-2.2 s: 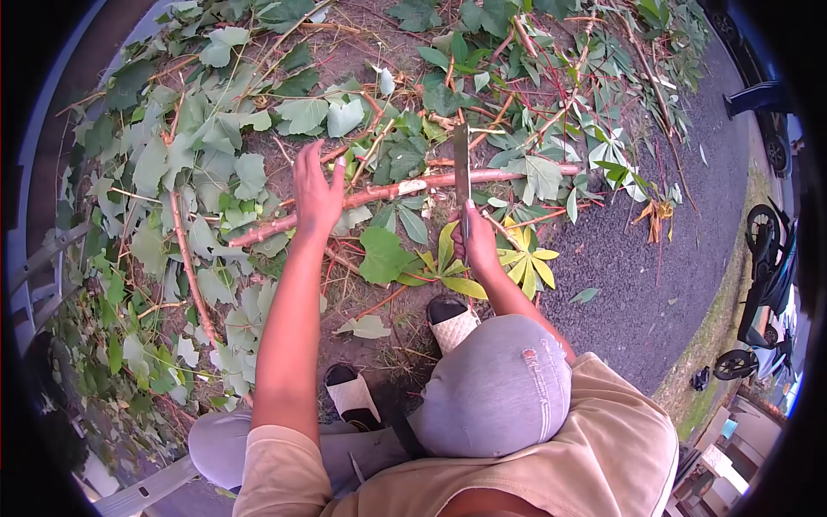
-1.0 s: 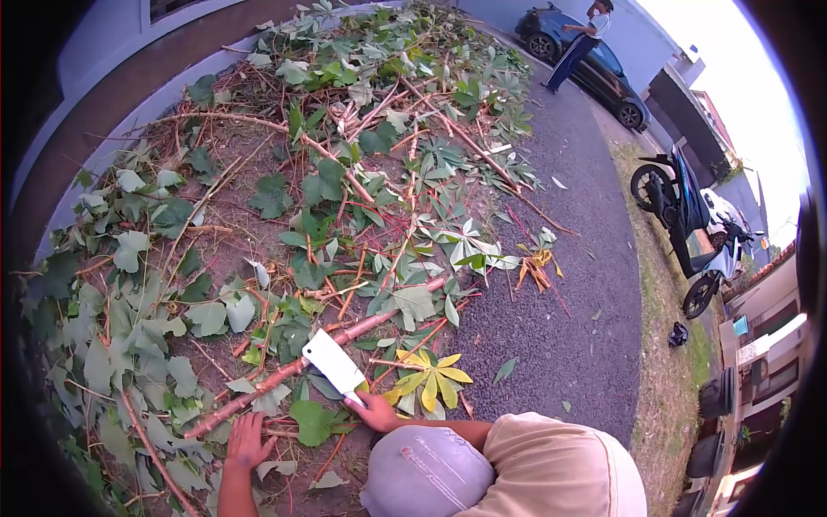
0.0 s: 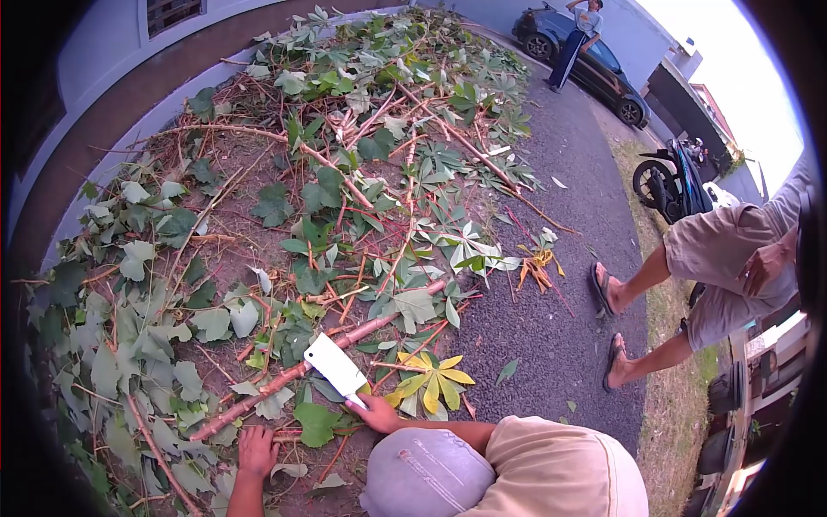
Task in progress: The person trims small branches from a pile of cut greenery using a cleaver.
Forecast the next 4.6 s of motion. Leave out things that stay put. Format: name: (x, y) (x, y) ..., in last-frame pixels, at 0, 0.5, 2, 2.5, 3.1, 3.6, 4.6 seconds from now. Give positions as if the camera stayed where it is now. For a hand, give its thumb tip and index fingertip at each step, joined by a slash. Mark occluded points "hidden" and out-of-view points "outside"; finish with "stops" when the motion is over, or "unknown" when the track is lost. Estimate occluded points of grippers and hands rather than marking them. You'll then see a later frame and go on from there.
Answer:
steel cleaver: (337, 370) (346, 357) (358, 361) (346, 363) (335, 370) (313, 351) (308, 328)
short branch with red leaf stalks: (287, 437) (283, 430) (262, 311) (318, 366) (316, 370) (310, 365) (296, 353)
left hand: (278, 447)/(272, 436) (264, 445)/(257, 431) (249, 356)/(244, 341) (298, 391)/(283, 377) (300, 396)/(292, 382) (298, 381)/(288, 373) (288, 374)/(282, 371)
right hand: (349, 403)/(353, 399) (353, 392)/(361, 400) (365, 394)/(373, 405) (362, 395)/(369, 406) (350, 388)/(358, 406) (332, 364)/(341, 386) (337, 337)/(338, 369)

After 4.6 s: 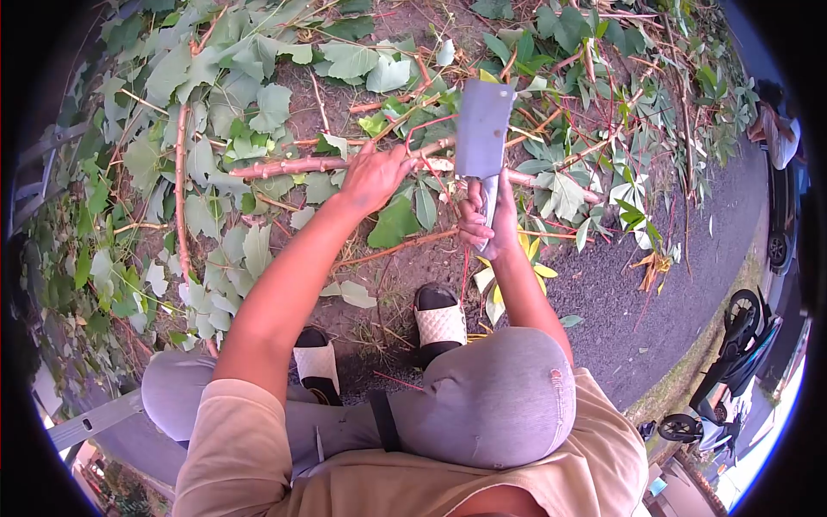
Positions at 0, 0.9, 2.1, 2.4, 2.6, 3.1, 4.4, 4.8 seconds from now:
steel cleaver: (483, 137) (449, 163) (460, 152) (447, 161) (448, 160) (436, 161) (468, 175) (445, 178)
short branch with red leaf stalks: (433, 149) (421, 171) (434, 164) (424, 170) (422, 168) (420, 164) (406, 163) (406, 163)
left hand: (409, 166)/(402, 157) (409, 180)/(398, 163) (424, 191)/(397, 212) (416, 187)/(395, 199) (407, 187)/(396, 189) (404, 182)/(393, 184) (408, 166)/(415, 128) (404, 206)/(394, 183)
right hand: (505, 172)/(481, 204) (467, 196)/(457, 203) (464, 205)/(462, 215) (458, 202)/(452, 213) (461, 197)/(452, 213) (446, 193)/(449, 200) (476, 216)/(460, 226) (442, 233)/(451, 235)

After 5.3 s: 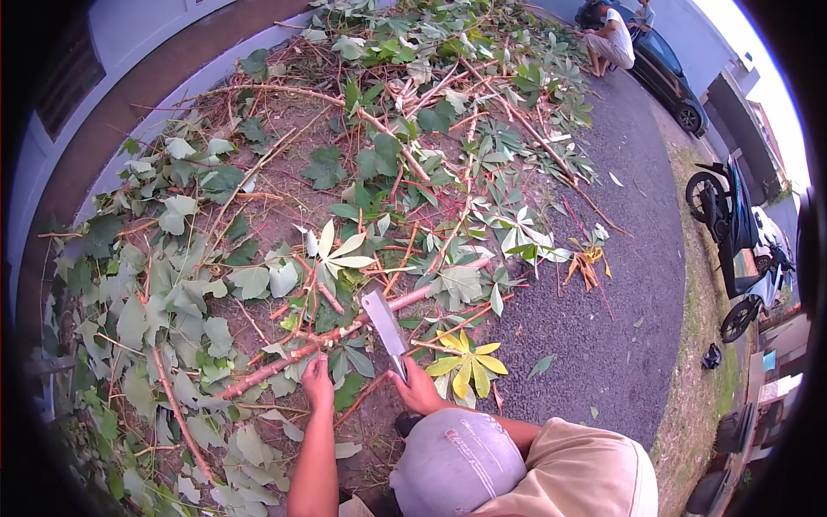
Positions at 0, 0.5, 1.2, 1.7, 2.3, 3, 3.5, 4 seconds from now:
left hand: (323, 358)/(327, 359) (335, 360)/(323, 359) (336, 371)/(309, 353) (329, 345)/(307, 335) (320, 412)/(287, 395) (155, 452)/(151, 455) outside unknown
right hand: (391, 374)/(401, 364) (408, 406)/(405, 379) (597, 427)/(607, 436) unknown

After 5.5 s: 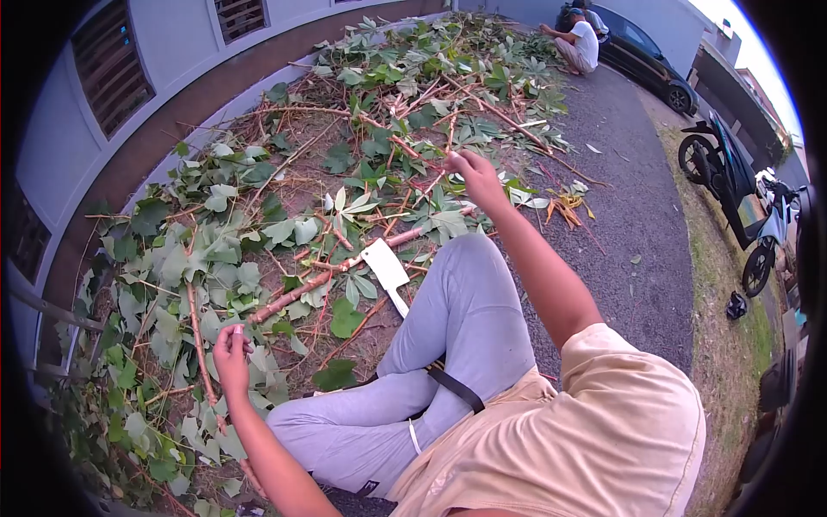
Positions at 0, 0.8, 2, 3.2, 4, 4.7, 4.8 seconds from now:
steel cleaver: (386, 269) (386, 269) (383, 267) (376, 234) (373, 187) (382, 192) (375, 192)
broad bright green leaf: (345, 318) (345, 318) (345, 318) (62, 345) hidden hidden hidden
left hand: (236, 330)/(242, 329) (267, 333)/(267, 336) (316, 342)/(304, 340) (95, 415)/(89, 402) (136, 417)/(128, 416) (378, 329)/(357, 299) (376, 327)/(358, 301)
right hand: (455, 160)/(448, 167) (385, 272)/(383, 261) (393, 315)/(414, 312) (368, 247)/(372, 255) (359, 215)/(362, 223) stops

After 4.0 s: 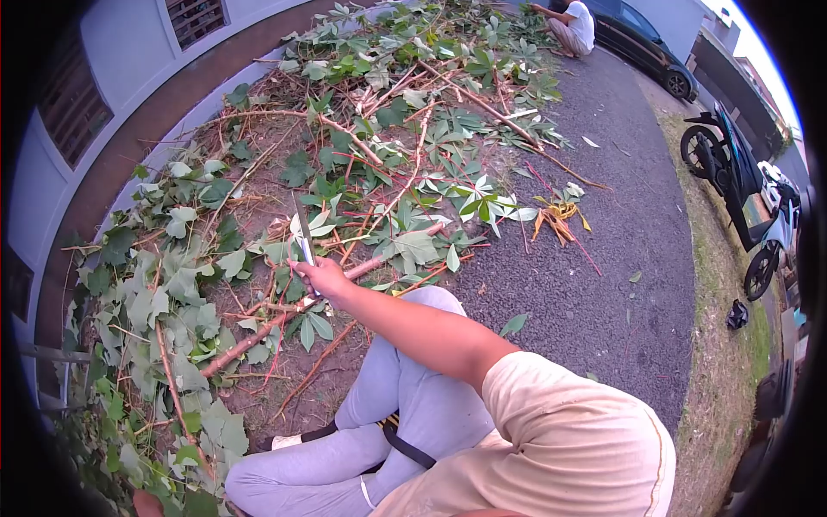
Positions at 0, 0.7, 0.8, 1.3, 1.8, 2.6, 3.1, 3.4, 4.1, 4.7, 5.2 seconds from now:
long thin brown stick: (319, 364) (319, 364) (319, 364) (339, 342) (338, 340) (270, 346) stops
left hand: (123, 467)/(117, 464) (333, 376)/(311, 343) (331, 375)/(312, 346) (321, 366)/(317, 354) (321, 363)/(314, 361) (220, 433)/(210, 424) (226, 406)/(217, 406) (227, 406)/(217, 406) (231, 406)/(220, 403) stops

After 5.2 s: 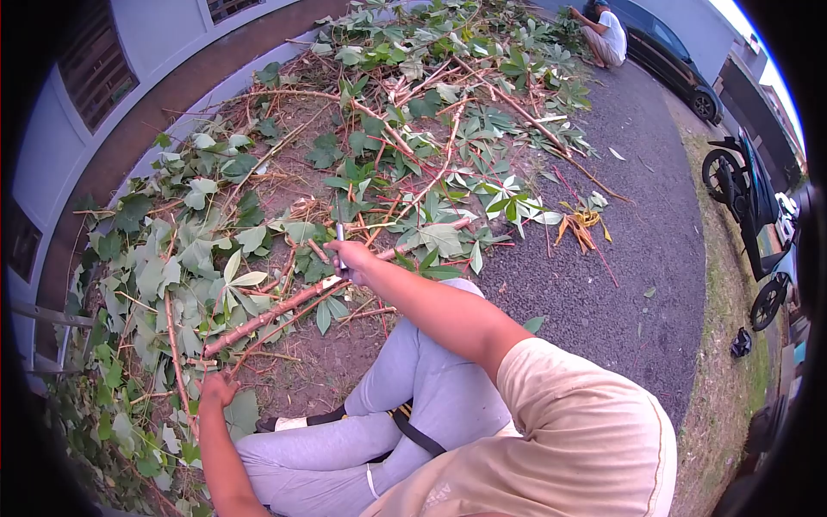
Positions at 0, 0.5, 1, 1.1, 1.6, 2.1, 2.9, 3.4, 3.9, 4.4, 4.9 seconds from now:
steel cleaver: (339, 222) (338, 223) (339, 224) (339, 224) (338, 225) (338, 226) (338, 226) (337, 227) (328, 249) (313, 289) (311, 286)
right hand: (326, 244)/(329, 250) (326, 244)/(329, 250) (326, 245)/(328, 251) (326, 245)/(328, 251) (325, 247)/(328, 253) (326, 247)/(326, 252) (326, 248)/(326, 253) (326, 248)/(327, 254) (320, 264)/(327, 269) (344, 316)/(353, 313) (344, 306)/(344, 297)

